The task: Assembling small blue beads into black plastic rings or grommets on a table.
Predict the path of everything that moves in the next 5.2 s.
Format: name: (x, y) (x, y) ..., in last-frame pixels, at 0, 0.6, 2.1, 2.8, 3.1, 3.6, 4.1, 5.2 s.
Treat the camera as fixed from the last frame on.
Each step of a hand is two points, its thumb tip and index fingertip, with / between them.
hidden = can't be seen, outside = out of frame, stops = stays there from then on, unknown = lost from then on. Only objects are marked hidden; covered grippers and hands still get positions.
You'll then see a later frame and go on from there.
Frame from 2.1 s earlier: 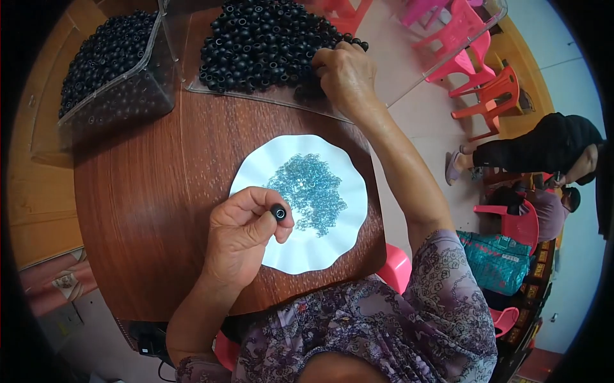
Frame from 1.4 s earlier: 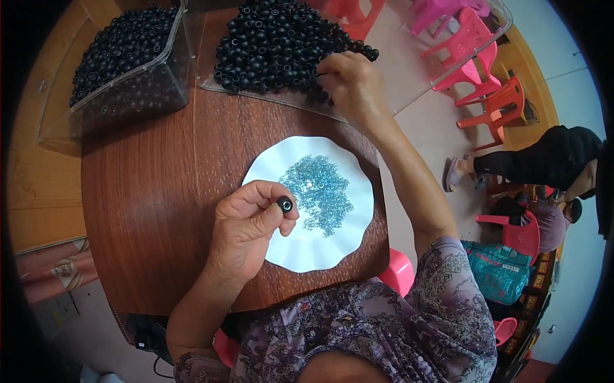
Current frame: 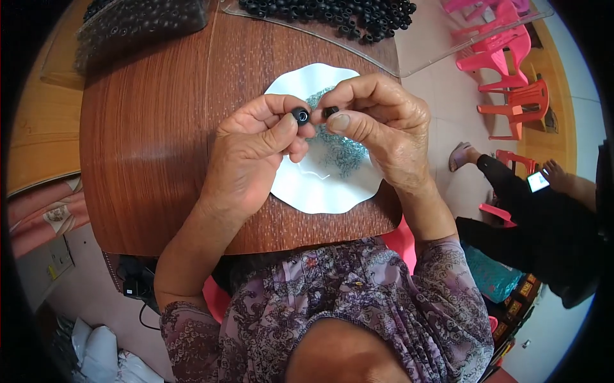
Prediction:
black round plastic shell: (300, 116) (305, 120) (311, 131) (306, 145) (307, 131) (258, 100) hidden hidden
small black plastic plug: (331, 112) (321, 123) (316, 134) (298, 122) (289, 116) (271, 105) hidden hidden
left hand: (288, 116)/(304, 107) (295, 123)/(304, 111) (302, 133)/(306, 109) (302, 144)/(290, 95) (302, 124)/(292, 89) (251, 100)/(250, 76) outside (239, 213)/(241, 201)
right hand: (331, 121)/(331, 105) (321, 137)/(330, 113) (317, 147)/(302, 121) (306, 161)/(305, 141) (307, 145)/(305, 124) (381, 128)/(374, 116) (398, 133)/(394, 123) (428, 156)/(424, 147)

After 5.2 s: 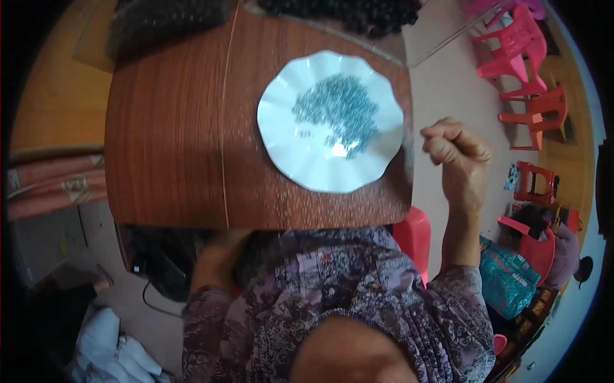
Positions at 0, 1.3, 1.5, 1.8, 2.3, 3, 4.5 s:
black round plastic shell: hidden hidden hidden hidden (363, 43) (320, 107) (280, 77)
left hand: (251, 203)/(254, 191) (268, 195)/(274, 186) (266, 204)/(272, 195) (263, 219)/(270, 210) (242, 269)/(251, 261) (317, 114)/(313, 94) (264, 72)/(286, 72)
right hand: (429, 140)/(426, 131) (376, 35)/(370, 23) (370, 36)/(364, 21) (363, 34)/(361, 25) (367, 54)/(374, 35) (331, 116)/(333, 94) (310, 98)/(304, 87)

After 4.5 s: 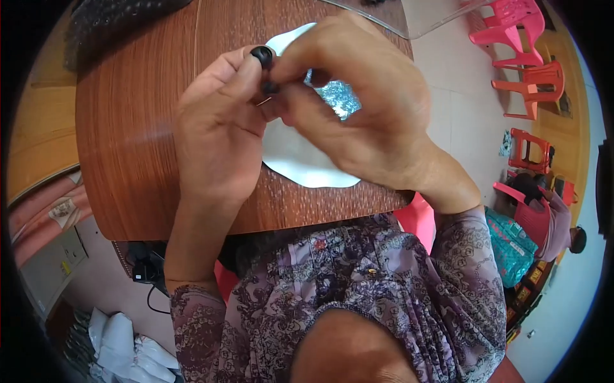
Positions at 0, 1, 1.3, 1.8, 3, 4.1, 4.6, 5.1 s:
black round plastic shell: (261, 56) (286, 83) (305, 95) (305, 100) (259, 68) (296, 89) stops
small black plastic plug: (270, 88) (263, 106) (261, 111) (262, 114) (286, 93) (326, 78) (317, 87) (310, 93)
small bluish metal spring: hidden (331, 94) (315, 97) hidden (261, 67) (300, 88) (303, 91) hidden
left hand: (240, 53)/(269, 49) (272, 84)/(286, 72) (294, 101)/(301, 85) (296, 104)/(304, 87) (242, 70)/(270, 57) (286, 93)/(295, 79) (290, 95)/(300, 80) (294, 99)/(297, 82)
right hand: (304, 83)/(296, 70) (336, 109)/(337, 92) (319, 108)/(330, 89) (311, 111)/(334, 89) (298, 102)/(290, 82) (331, 86)/(326, 65) (324, 101)/(319, 74) (317, 105)/(314, 85)

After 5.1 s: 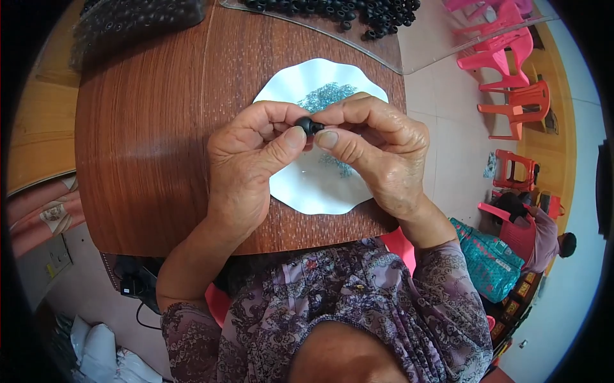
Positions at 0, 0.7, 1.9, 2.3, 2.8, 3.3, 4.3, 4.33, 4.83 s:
black round plastic shell: (304, 125) (312, 135) (219, 45) hidden hidden hidden hidden hidden hidden
small black plastic plug: (318, 127) (319, 140) (229, 47) hidden hidden hidden hidden hidden hidden
black round plastic shell: hidden hidden hidden hidden hidden (342, 51) (297, 122) (297, 122) (283, 111)
left hand: (302, 132)/(305, 115) (299, 134)/(314, 122) (209, 44)/(213, 35) unknown
right hand: (322, 139)/(321, 120) (321, 147)/(305, 121) (372, 100)/(357, 75) (394, 45)/(388, 36) (363, 29)/(360, 27) (355, 54)/(348, 43) (318, 116)/(309, 105) (317, 116)/(308, 105) (314, 113)/(304, 88)

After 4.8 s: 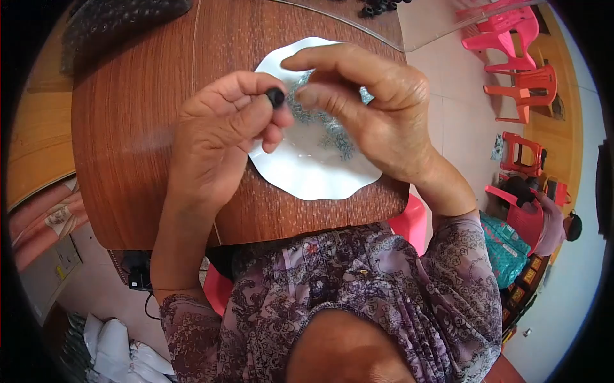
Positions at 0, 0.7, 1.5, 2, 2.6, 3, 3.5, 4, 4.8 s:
black round plastic shell: (274, 97) (247, 85) (265, 93) (300, 124) (290, 118) (285, 108) (301, 128) (288, 117) (289, 128)
small bluish metal spring: hidden hidden hidden (320, 129) (308, 147) (313, 143) (324, 122) (315, 126) (300, 125)
left hand: (267, 101)/(281, 90) (237, 85)/(255, 78) (258, 94)/(270, 84) (300, 134)/(294, 111) (293, 127)/(286, 105) (286, 121)/(283, 98) (293, 134)/(296, 122) (286, 129)/(289, 105) (291, 138)/(294, 118)
right hand: (307, 97)/(295, 71) (353, 120)/(326, 111) (344, 138)/(336, 130) (326, 136)/(335, 124) (317, 149)/(323, 138) (320, 153)/(324, 138) (330, 134)/(335, 119) (318, 138)/(324, 122) (298, 134)/(310, 129)

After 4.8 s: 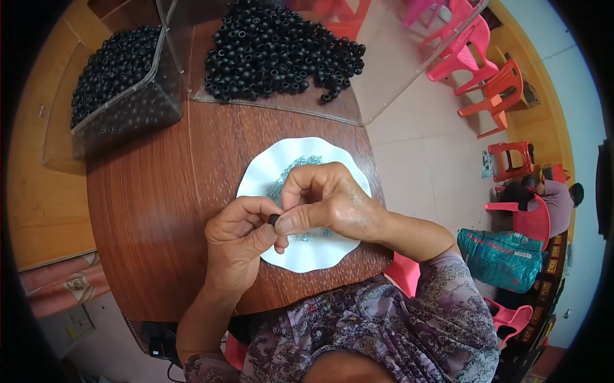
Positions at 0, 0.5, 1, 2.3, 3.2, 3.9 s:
small bluish metal spring: (282, 217) (275, 217) (272, 220) (270, 225) (271, 222) hidden
right hand: (281, 225)/(290, 219) (337, 65)/(332, 58) (342, 67)/(337, 61) (343, 102)/(327, 86) (321, 82)/(313, 77) (328, 75)/(322, 68)

